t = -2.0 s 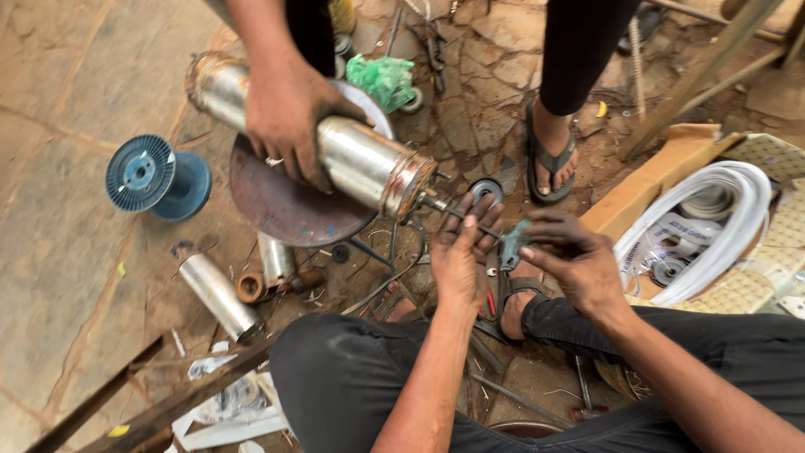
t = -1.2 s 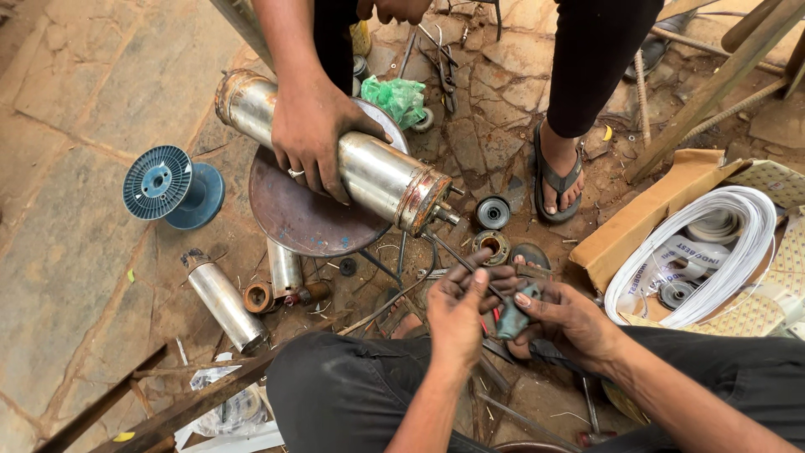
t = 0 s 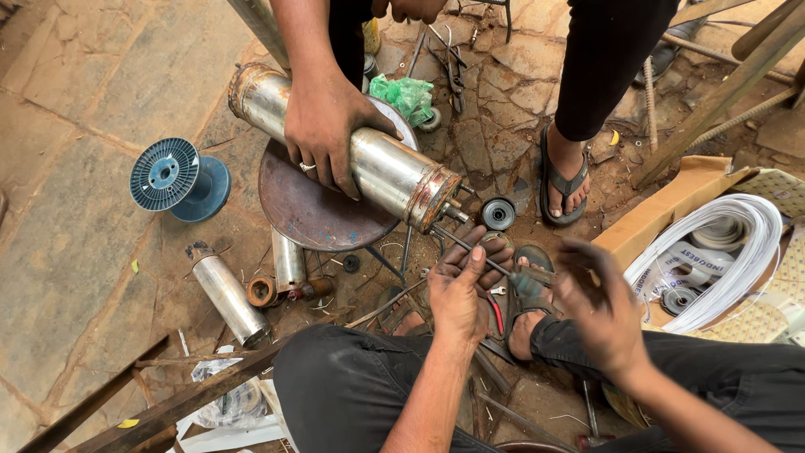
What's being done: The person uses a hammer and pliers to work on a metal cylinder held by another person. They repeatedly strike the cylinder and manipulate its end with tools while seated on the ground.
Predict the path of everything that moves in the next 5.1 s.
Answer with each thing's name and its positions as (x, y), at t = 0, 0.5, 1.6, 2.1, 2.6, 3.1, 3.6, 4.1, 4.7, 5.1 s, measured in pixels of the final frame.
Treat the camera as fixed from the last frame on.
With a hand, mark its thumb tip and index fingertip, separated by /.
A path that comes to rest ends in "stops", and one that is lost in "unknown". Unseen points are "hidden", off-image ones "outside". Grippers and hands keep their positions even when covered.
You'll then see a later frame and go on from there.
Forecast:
teal-handled T wrench: (518, 282) (519, 280) (497, 336) (497, 336) (497, 336) (497, 336) (497, 336) (497, 336) (497, 336) hidden
left hand: (480, 248)/(483, 230) (479, 249)/(488, 236) (245, 87)/(219, 97) (267, 60)/(242, 88) (255, 63)/(248, 89) (259, 59)/(248, 83) (261, 65)/(254, 83) (254, 59)/(247, 74) (252, 61)/(250, 84) (248, 59)/(253, 77)
right hand: (560, 280)/(566, 251) (572, 265)/(572, 243) (463, 219)/(473, 229) (469, 226)/(479, 228) (457, 223)/(457, 221) (469, 235)/(470, 236) (469, 230)/(467, 227) (467, 236)/(469, 234) (462, 233)/(467, 234) (464, 236)/(468, 241)

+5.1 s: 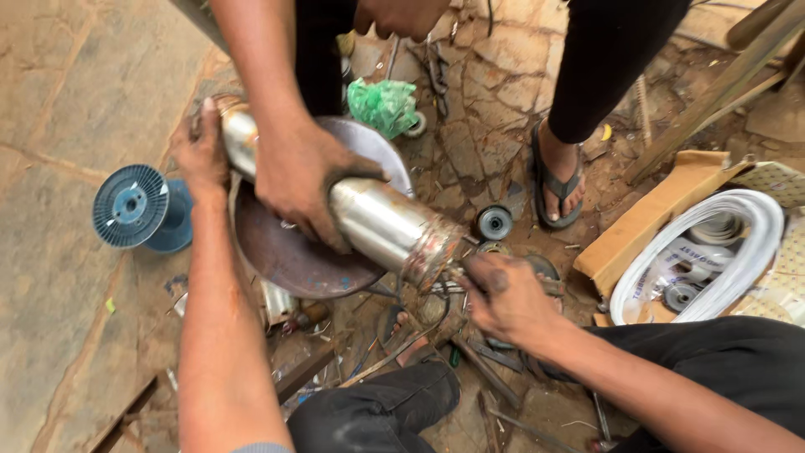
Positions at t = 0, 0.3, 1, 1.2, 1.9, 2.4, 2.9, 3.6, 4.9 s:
right hand: (475, 281)/(480, 285) (474, 284)/(484, 282) (465, 275)/(474, 276) (467, 284)/(479, 290) (467, 282)/(472, 286) (466, 286)/(466, 280) (464, 284)/(466, 283) (463, 292)/(470, 286) (465, 291)/(470, 288)

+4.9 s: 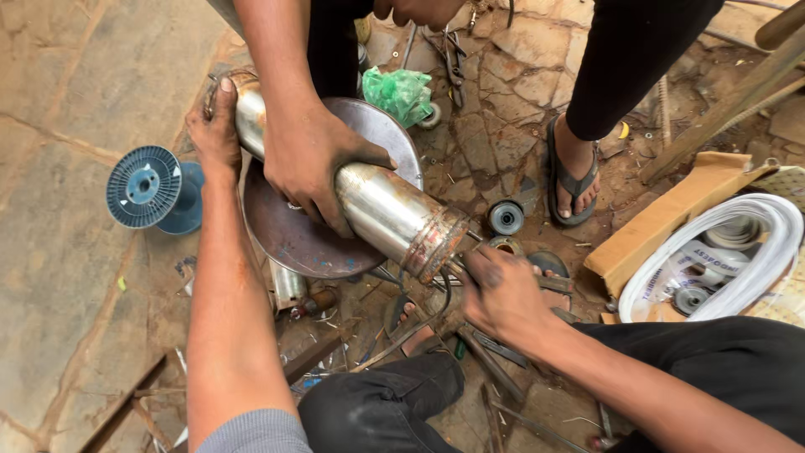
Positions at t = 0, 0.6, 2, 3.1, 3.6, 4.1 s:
teal-handled T wrench: hidden hidden hidden hidden (545, 347) (501, 336)
dark metal pliers: (484, 274) (487, 279) (489, 271) (489, 337) stops
steel motor cylinder with rusty end cap: (347, 180) (346, 183) (345, 178) (310, 167) (332, 182) (332, 182)
left hand: (226, 84)/(235, 88) (224, 79)/(235, 82) (220, 83)/(234, 88) (194, 82)/(215, 73) (388, 297)/(347, 271) (463, 290)/(465, 298)
right hand: (475, 283)/(481, 280) (472, 284)/(481, 284) (473, 278)/(484, 276) (503, 326)/(496, 302) (536, 353)/(541, 327) (513, 352)/(499, 325)

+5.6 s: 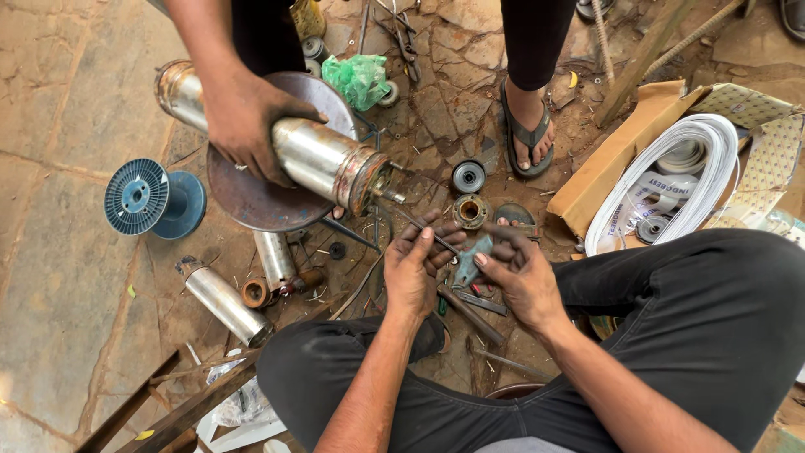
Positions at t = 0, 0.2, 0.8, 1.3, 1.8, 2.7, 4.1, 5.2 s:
teal-handled T wrench: (467, 259) (461, 252) (458, 233) (463, 226) (478, 235) (463, 229) (490, 261) (493, 318)
dark metal pliers: (479, 301) (479, 301) (479, 301) (479, 301) (479, 301) (479, 301) (479, 301) (456, 230)
steel motor cylinder with rusty end cap: (273, 136) (273, 136) (273, 136) (273, 136) (273, 136) (273, 136) (273, 136) (290, 146)
left hand: (428, 227)/(436, 211) (430, 216)/(437, 203) (421, 205)/(423, 195) (424, 205)/(429, 205) (438, 210)/(442, 198) (423, 202)/(433, 198) (182, 155)/(211, 166) (197, 62)/(175, 96)
right hand: (479, 258)/(484, 229) (476, 253)/(467, 244) (480, 227)/(462, 234) (482, 241)/(475, 221) (478, 249)/(481, 236) (477, 227)/(464, 233) (492, 260)/(495, 260) (420, 210)/(425, 233)

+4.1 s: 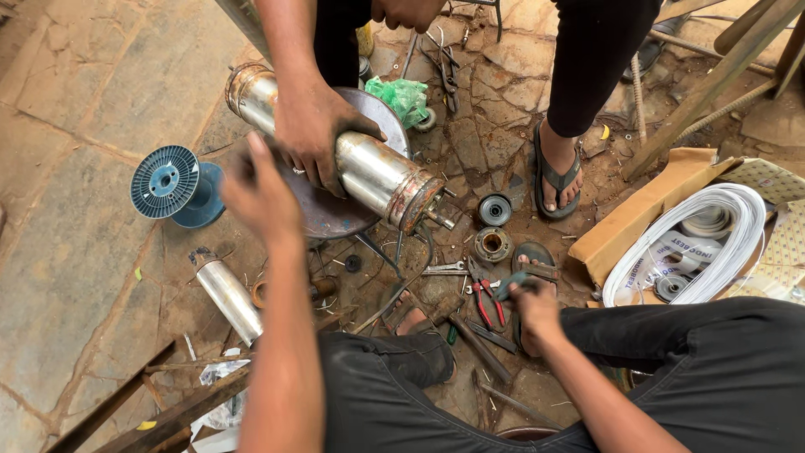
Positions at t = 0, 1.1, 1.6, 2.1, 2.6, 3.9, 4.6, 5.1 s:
teal-handled T wrench: (509, 286) (508, 348) stops
dark metal pliers: (491, 336) (466, 222) (463, 223) (471, 228) (474, 227) (475, 222) (453, 257) (484, 242)
steel motor cylinder with rusty end cap: (335, 147) (349, 150) (348, 151) (349, 151) (350, 150) (361, 149) (351, 145) (354, 146)
left hand: (257, 142)/(276, 156) (268, 59)/(239, 87) (265, 64)/(246, 87) (266, 60)/(240, 73) (263, 64)/(251, 83) (269, 61)/(266, 73) (255, 107)/(211, 116) (423, 229)/(447, 206)
right hand: (512, 285)/(514, 286) (462, 225)/(462, 248) (452, 222)/(447, 242) (459, 229)/(457, 243) (460, 232)/(457, 240) (422, 238)/(468, 186) (453, 257)/(443, 258) (493, 255)/(498, 271)

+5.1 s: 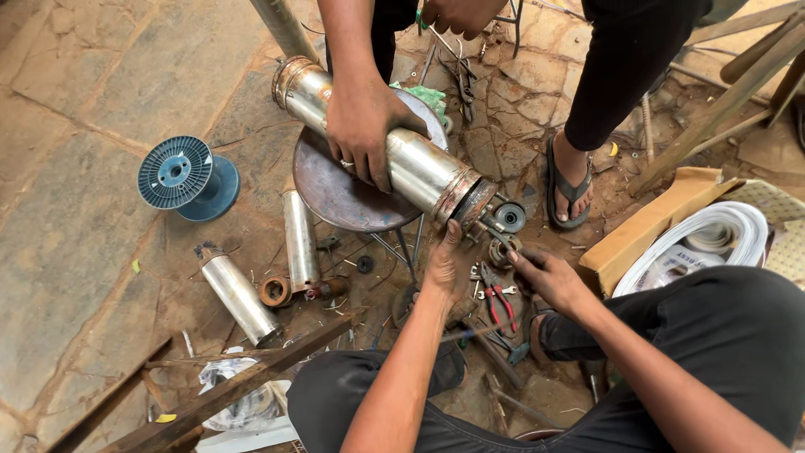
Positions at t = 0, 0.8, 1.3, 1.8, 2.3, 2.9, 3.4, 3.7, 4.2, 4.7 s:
hammer: (491, 351) (491, 351) (488, 337) (487, 326) (540, 340) (531, 310) (770, 142) (762, 126) (711, 75) outside
dark metal pliers: (506, 243) (507, 244) hidden hidden hidden (491, 338) stops
steel chisel: hidden hidden hidden hidden hidden (427, 273) (421, 143) (442, 148) (451, 158) (445, 124)
steel motor cylinder with rusty end cap: (382, 143) (396, 144) (405, 149) (373, 147) stops
left hand: (453, 225)/(471, 207) (476, 215)/(491, 202) (470, 212)/(477, 198) (408, 279)/(401, 277) (454, 297)/(441, 296) (429, 278)/(422, 275) (446, 133)/(447, 152) (475, 148)/(471, 155) (486, 157)/(488, 164) (476, 135)/(479, 135)
right hand: (510, 256)/(512, 273) (518, 258)/(515, 265) (486, 345)/(505, 335) (482, 334)/(494, 335) (546, 366)/(552, 379) (526, 327)/(532, 341) (698, 238)/(677, 233) (637, 204)/(633, 166) (612, 141)/(589, 173) (652, 97)/(656, 165)

